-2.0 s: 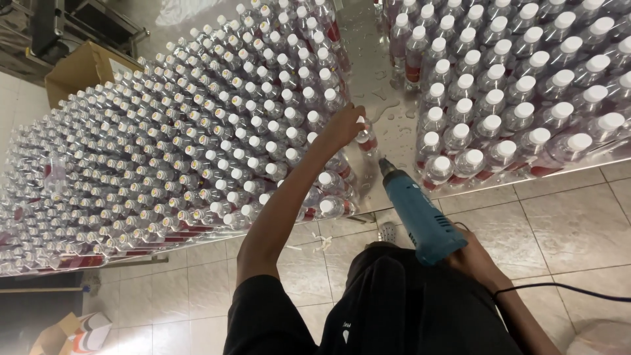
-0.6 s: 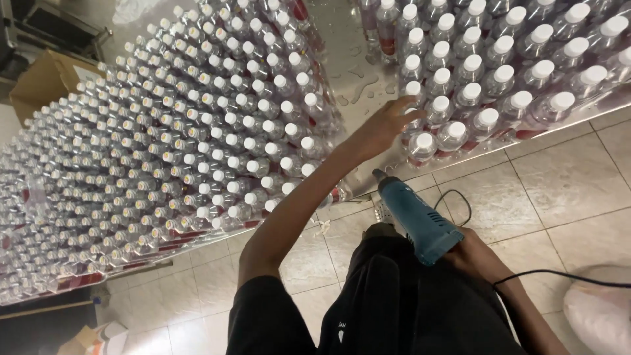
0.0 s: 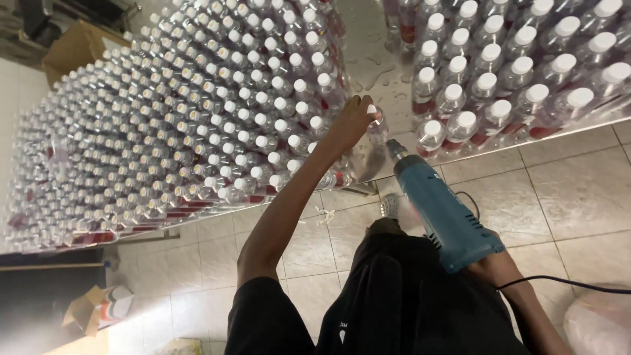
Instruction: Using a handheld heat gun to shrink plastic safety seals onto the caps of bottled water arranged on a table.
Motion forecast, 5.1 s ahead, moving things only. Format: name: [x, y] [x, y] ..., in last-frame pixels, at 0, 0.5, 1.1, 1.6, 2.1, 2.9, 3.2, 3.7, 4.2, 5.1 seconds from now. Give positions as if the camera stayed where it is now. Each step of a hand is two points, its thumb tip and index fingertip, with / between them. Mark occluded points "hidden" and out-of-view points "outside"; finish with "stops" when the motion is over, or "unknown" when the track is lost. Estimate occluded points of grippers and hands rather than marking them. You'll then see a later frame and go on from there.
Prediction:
teal heat gun: [439, 210] [427, 201] [429, 205] [428, 209] [425, 208] [410, 200] [411, 207] [426, 225] [457, 209] [460, 195]
white-capped water bottle with red label: [376, 124] [376, 123] [373, 124] [364, 122] [362, 120] [338, 111] hidden hidden hidden hidden
white-capped water bottle with red label: [428, 139] [428, 139] [428, 139] [428, 139] [428, 139] [428, 139] [428, 139] [426, 138] [379, 125] [377, 135]
left hand: [386, 113]/[373, 106] [376, 113]/[381, 105] [372, 112]/[377, 105] [363, 107]/[366, 94] [360, 104]/[356, 95] [332, 110]/[337, 97] [373, 111]/[376, 91] [439, 111]/[446, 105] [372, 119]/[379, 103] [377, 121]/[377, 111]
right hand: [450, 254]/[446, 242] [445, 241]/[445, 231] [450, 243]/[451, 230] [444, 242]/[447, 232] [443, 247]/[446, 213] [427, 237]/[422, 208] [427, 249]/[432, 222] [446, 264]/[442, 227] [479, 248]/[470, 211] [489, 229]/[484, 215]

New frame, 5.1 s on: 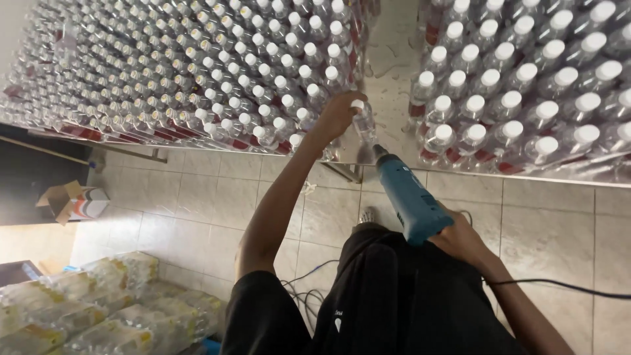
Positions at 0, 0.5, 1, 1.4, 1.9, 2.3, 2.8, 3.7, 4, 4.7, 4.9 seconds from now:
teal heat gun: [410, 198] [405, 196] [405, 198] [410, 200] [416, 209] [423, 215] [446, 210] [425, 197] [420, 197] stops
white-capped water bottle with red label: [364, 121] [360, 121] [342, 109] [344, 110] [345, 114] hidden hidden hidden hidden hidden hidden
white-capped water bottle with red label: [421, 96] [421, 96] [421, 96] [421, 96] [421, 96] [420, 99] [394, 102] [378, 109] [375, 114] stops
left hand: [364, 107]/[367, 97] [355, 116]/[365, 100] [334, 103]/[341, 96] [345, 116]/[344, 96] [345, 121]/[347, 92] [407, 92]/[428, 76] [395, 104]/[397, 89] [381, 97]/[387, 86] [390, 98]/[373, 95] [378, 109]/[381, 95] [368, 113]/[376, 105]
right hand: [421, 234]/[423, 221] [415, 230]/[419, 222] [416, 233]/[419, 219] [422, 236]/[425, 221] [430, 242]/[433, 234] [436, 252]/[440, 247] [449, 245]/[452, 239] [435, 233]/[443, 236] [429, 233]/[444, 237] [428, 227]/[441, 232] [430, 234]/[442, 239]

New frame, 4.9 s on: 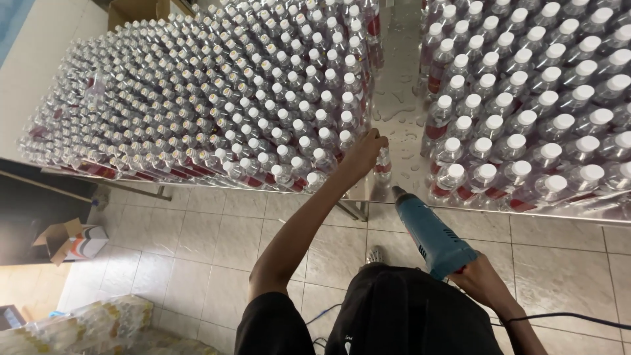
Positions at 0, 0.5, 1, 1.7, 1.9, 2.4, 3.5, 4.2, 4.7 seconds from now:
teal heat gun: [432, 235] [455, 226] [432, 244] [412, 239] [420, 242] [415, 216] [408, 211] [422, 222] [423, 212]
white-capped water bottle with red label: [382, 158] [351, 172] [351, 170] hidden hidden hidden hidden hidden hidden
white-capped water bottle with red label: [439, 118] [439, 118] [439, 118] [433, 117] [416, 107] [391, 119] [385, 122] [380, 129] [357, 168]
left hand: [378, 154]/[385, 147] [351, 151]/[351, 155] [344, 151]/[344, 140] [427, 118]/[452, 109] [429, 88]/[426, 84] [395, 116]/[410, 112] [386, 117]/[393, 105] [370, 128]/[377, 127] [346, 176]/[358, 171]
right hand: [447, 271]/[460, 276] [446, 266]/[452, 263] [443, 276]/[443, 263] [412, 275]/[418, 263] [411, 282]/[424, 263] [405, 256]/[415, 239] [415, 248]/[422, 216] [432, 257]/[431, 247] [429, 246]/[440, 252]

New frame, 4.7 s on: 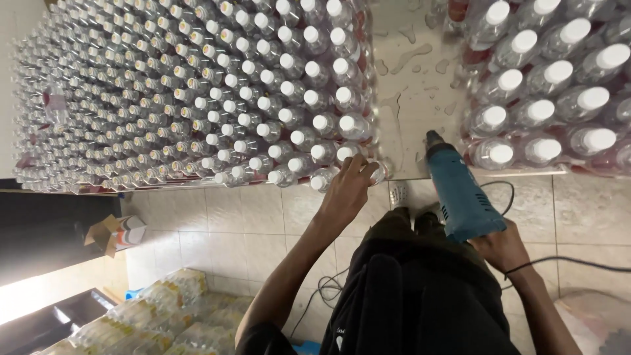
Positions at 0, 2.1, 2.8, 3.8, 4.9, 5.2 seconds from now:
teal heat gun: [459, 191] [420, 129] [420, 112] [422, 114] [405, 121] [408, 122]
left hand: [363, 178]/[376, 169] outside outside outside outside outside
right hand: [470, 231]/[484, 238] [420, 174]/[432, 143] [428, 181]/[440, 149] [418, 185]/[431, 154] [404, 156]/[418, 128] [408, 159]/[424, 130]

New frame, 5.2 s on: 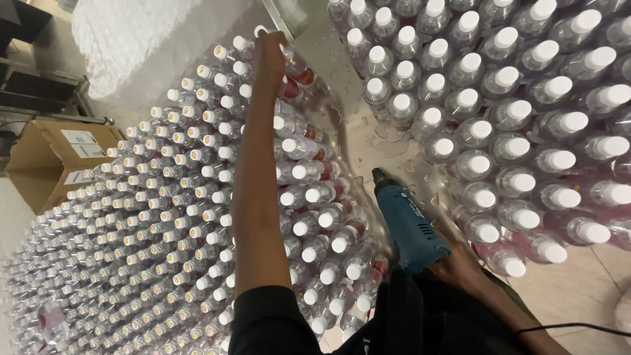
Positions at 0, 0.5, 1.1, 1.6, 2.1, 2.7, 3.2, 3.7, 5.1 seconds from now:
teal heat gun: [406, 223] [405, 224] [409, 228] [412, 224] [414, 215] [408, 216] [406, 216] [402, 217] [415, 234]
white-capped water bottle with red label: [296, 65] [287, 56] [274, 65] [274, 65] [274, 65] [274, 65] [274, 65] [274, 65] hidden
white-capped water bottle with red label: [360, 51] [360, 51] [357, 52] [343, 108] [347, 135] [339, 134] [337, 135] [334, 138] [290, 69]
white-capped water bottle with red label: [378, 98] [378, 98] [378, 98] [378, 98] [378, 98] [378, 98] [378, 98] [378, 98] [365, 117]
left hand: [285, 43]/[278, 42] [277, 37]/[272, 40] [336, 47]/[350, 26] [335, 89]/[340, 94] [340, 132]/[351, 115] [339, 126]/[341, 114] [333, 127]/[334, 113] [330, 132]/[331, 122] [356, 115]/[362, 99]
right hand: [424, 261]/[425, 227] [422, 261]/[420, 230] [425, 265]/[425, 234] [431, 271]/[434, 233] [430, 272]/[430, 235] [445, 286]/[445, 250] [446, 289]/[445, 254] [421, 269]/[419, 235] [432, 275]/[432, 237]

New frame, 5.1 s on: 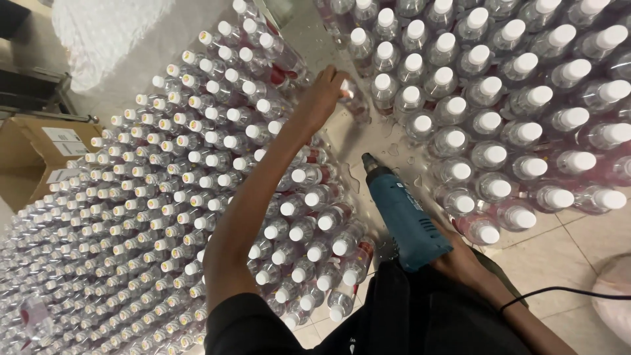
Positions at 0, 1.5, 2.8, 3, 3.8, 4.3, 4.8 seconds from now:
teal heat gun: [404, 215] [404, 221] [386, 218] [384, 221] [405, 223] [400, 227] [395, 227]
white-capped water bottle with red label: [354, 101] [340, 133] [330, 133] [316, 109] hidden hidden hidden
left hand: [345, 98]/[351, 82] [342, 125]/[334, 118] [328, 131]/[327, 118] [307, 101]/[311, 93] [305, 73]/[308, 55] [260, 93]/[258, 78] [250, 97]/[251, 99]
right hand: [421, 254]/[420, 217] [418, 257]/[420, 241] [412, 255]/[405, 226] [409, 257]/[401, 221] [426, 265]/[426, 222] [422, 266]/[419, 228] [417, 265]/[412, 230]

